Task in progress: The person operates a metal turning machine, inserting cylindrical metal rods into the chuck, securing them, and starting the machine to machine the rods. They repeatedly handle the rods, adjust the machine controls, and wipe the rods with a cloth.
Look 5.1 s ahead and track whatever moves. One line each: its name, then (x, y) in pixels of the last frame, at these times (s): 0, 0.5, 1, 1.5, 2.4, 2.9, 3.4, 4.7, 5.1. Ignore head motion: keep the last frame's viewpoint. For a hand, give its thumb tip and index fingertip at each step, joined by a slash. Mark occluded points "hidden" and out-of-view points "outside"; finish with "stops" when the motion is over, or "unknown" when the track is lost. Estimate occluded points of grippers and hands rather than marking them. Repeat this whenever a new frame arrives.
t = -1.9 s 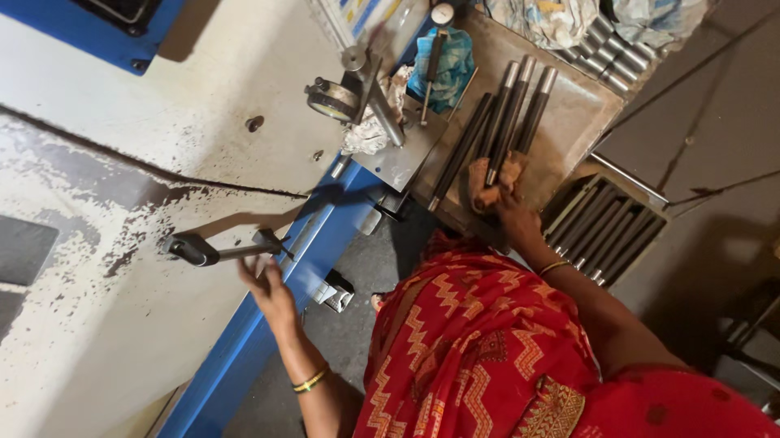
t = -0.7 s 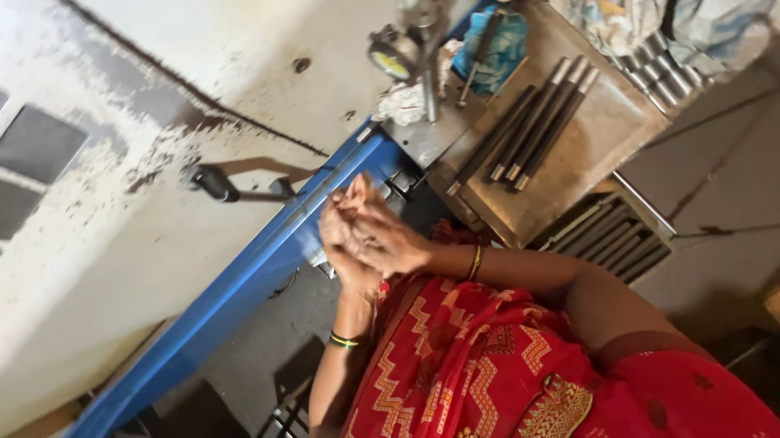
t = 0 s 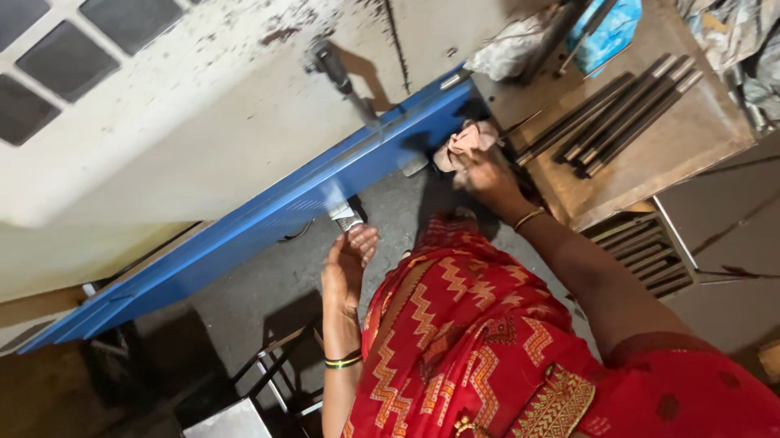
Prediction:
peach cloth rag: (467, 146) (295, 236) (303, 236) (330, 272) (349, 269) (406, 215) (458, 194) (522, 161) (529, 167)
left hand: (340, 235)/(362, 226) (257, 242)/(285, 226) (303, 251)/(301, 230) (295, 247)/(313, 251) (291, 270)/(340, 232) (328, 222)/(356, 196) (420, 190)/(454, 166) (517, 174)/(520, 155) (516, 170)/(510, 153)
right hand: (461, 171)/(460, 144) (287, 250)/(273, 251) (308, 242)/(292, 242) (301, 287)/(299, 275) (320, 239)/(333, 236) (390, 192)/(377, 190) (465, 161)/(465, 143) (520, 195)/(513, 176) (535, 193)/(533, 162)

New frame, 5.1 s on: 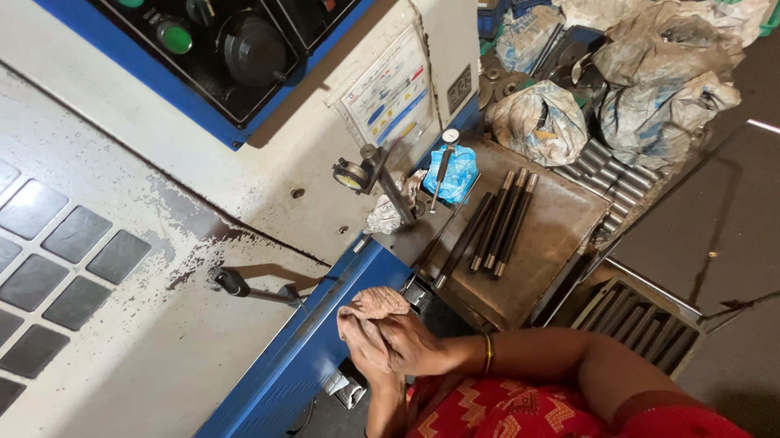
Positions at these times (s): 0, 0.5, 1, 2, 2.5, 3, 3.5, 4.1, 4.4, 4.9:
peach cloth rag: (375, 316) (366, 316) (369, 292) (439, 259) (499, 290) (498, 282) stops
dark metal rod with two shiny ends: (517, 224) (517, 224) (517, 224) (517, 224) (517, 224) (529, 211) (526, 207) (530, 196) (530, 197) (545, 192)
dark metal rod with two shiny ends: (506, 218) (506, 218) (506, 218) (506, 218) (506, 218) (506, 218) (514, 203) (520, 196) (518, 196) (531, 193)
dark metal rod with two shiny ends: (492, 220) (492, 220) (492, 220) (492, 220) (492, 220) (492, 220) (500, 212) (506, 201) (506, 199) (519, 199)
left hand: (366, 323)/(362, 309) (338, 297)/(358, 284) (384, 299)/(362, 281) (400, 312)/(398, 286) (360, 336)/(361, 330) (376, 334)/(375, 327) (380, 342)/(377, 330) (394, 328)/(394, 317) (398, 321)/(396, 312) (391, 336)/(390, 326)
right hand: (372, 342)/(357, 319) (384, 337)/(358, 329) (365, 295)/(353, 293) (444, 263)/(440, 237) (500, 329)/(480, 292) (490, 240)/(515, 205) (463, 239)/(496, 199) (486, 223)/(515, 187) (485, 240)/(519, 204) (514, 243)/(537, 200)

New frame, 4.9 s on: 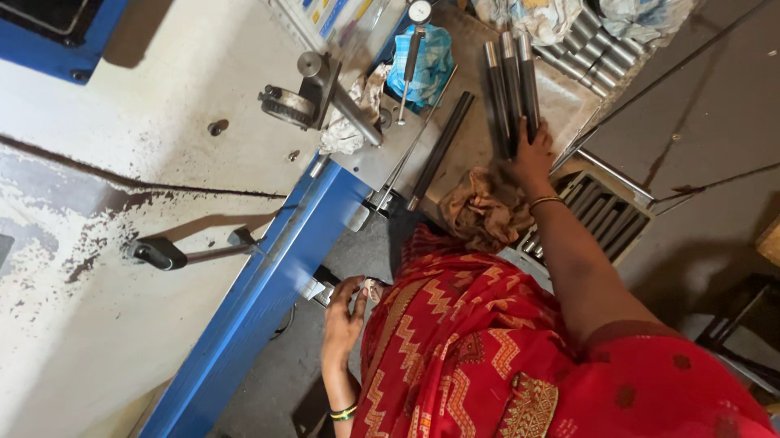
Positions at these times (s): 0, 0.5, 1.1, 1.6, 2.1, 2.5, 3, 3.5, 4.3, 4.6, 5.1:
dark metal rod with two shiny ends: (529, 92) (533, 114) stops
dark metal rod with two shiny ends: (513, 94) (499, 121) stops
dark metal rod with two shiny ends: (498, 101) (485, 127) stops
left hand: (365, 290)/(363, 276) (382, 298)/(378, 283) (344, 381)/(338, 362) (344, 421)/(340, 400) (342, 407)/(337, 395) outside (361, 380)/(361, 376) (489, 274)/(472, 259) (517, 226)/(486, 197) (513, 237)/(479, 204) (519, 235)/(482, 201)
right hand: (494, 163)/(524, 110) (452, 177)/(447, 141) (453, 221)/(457, 189) (449, 248)/(455, 217) (442, 264)/(451, 237) (449, 281)/(449, 251) (508, 274)/(522, 247) (612, 224)/(623, 197) (587, 185)/(588, 162) (582, 192)/(583, 170) (598, 192)/(596, 190)

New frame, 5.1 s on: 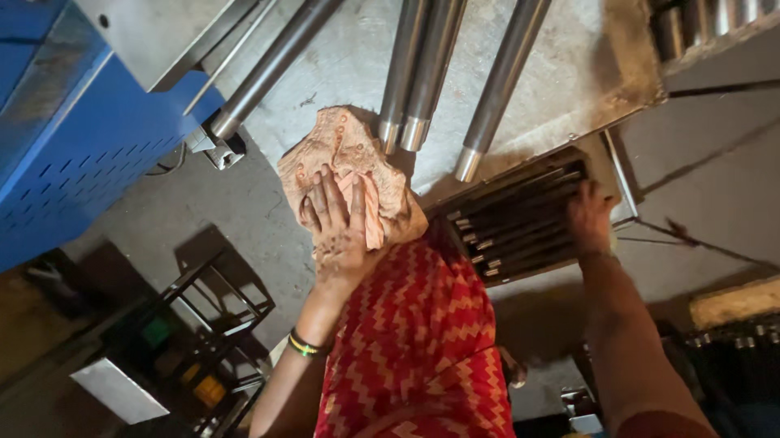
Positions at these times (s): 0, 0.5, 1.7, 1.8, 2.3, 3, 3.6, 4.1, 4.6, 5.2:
peach cloth rag: (347, 183) (344, 184) (322, 207) stops
dark metal rod with one shiny end: hidden hidden (263, 93) (273, 86) (275, 51) (262, 47) stops
dark metal rod with one shiny end: hidden hidden hidden hidden hidden hidden hidden (529, 268) (446, 270) (352, 111)
left hand: (394, 242)/(355, 172) (389, 260)/(350, 191) (202, 146)/(160, 80) (247, 159)/(192, 83) (216, 98)/(214, 74) (470, 300)/(476, 280) (474, 263)/(471, 256) (466, 296)/(473, 277) (327, 334)/(324, 318) (200, 345)/(210, 336)
right hand: (568, 198)/(570, 193) (490, 328)/(496, 327) (420, 342)/(436, 311) (424, 341)/(437, 314) (407, 313)/(416, 290) (543, 243)/(556, 227) (544, 200)/(542, 185) (533, 267)/(537, 259) (515, 330)/(524, 290) (314, 212)/(323, 217)

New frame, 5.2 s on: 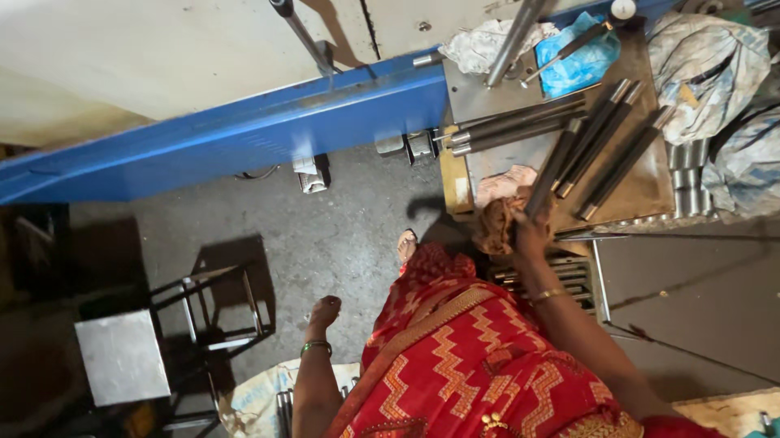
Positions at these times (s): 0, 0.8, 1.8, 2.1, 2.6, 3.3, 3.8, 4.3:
peach cloth rag: (507, 209) (492, 213) (503, 195) (506, 196) stops
dark metal rod with one shiny end: (551, 170) (517, 137) stops
left hand: (346, 292)/(344, 292) (324, 223)/(328, 221) outside/(284, 6) outside/(278, 1) outside/(278, 0) outside stops
right hand: (515, 210)/(517, 215) (488, 171)/(504, 155) (480, 206)/(497, 180) stops

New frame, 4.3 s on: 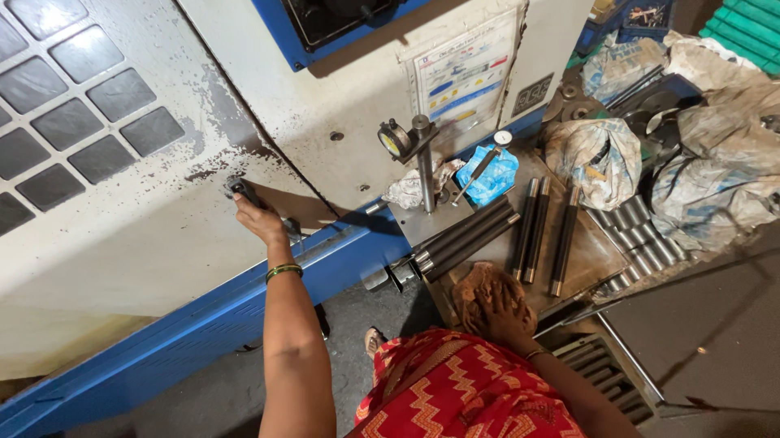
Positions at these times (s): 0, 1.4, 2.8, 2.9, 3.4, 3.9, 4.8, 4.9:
left hand: (228, 191)/(258, 202) (243, 195)/(260, 197) (231, 190)/(263, 200) (231, 190)/(263, 200) (230, 190)/(264, 202) stops
right hand: (466, 319)/(473, 286) (468, 285)/(464, 277) (467, 316)/(468, 282) stops

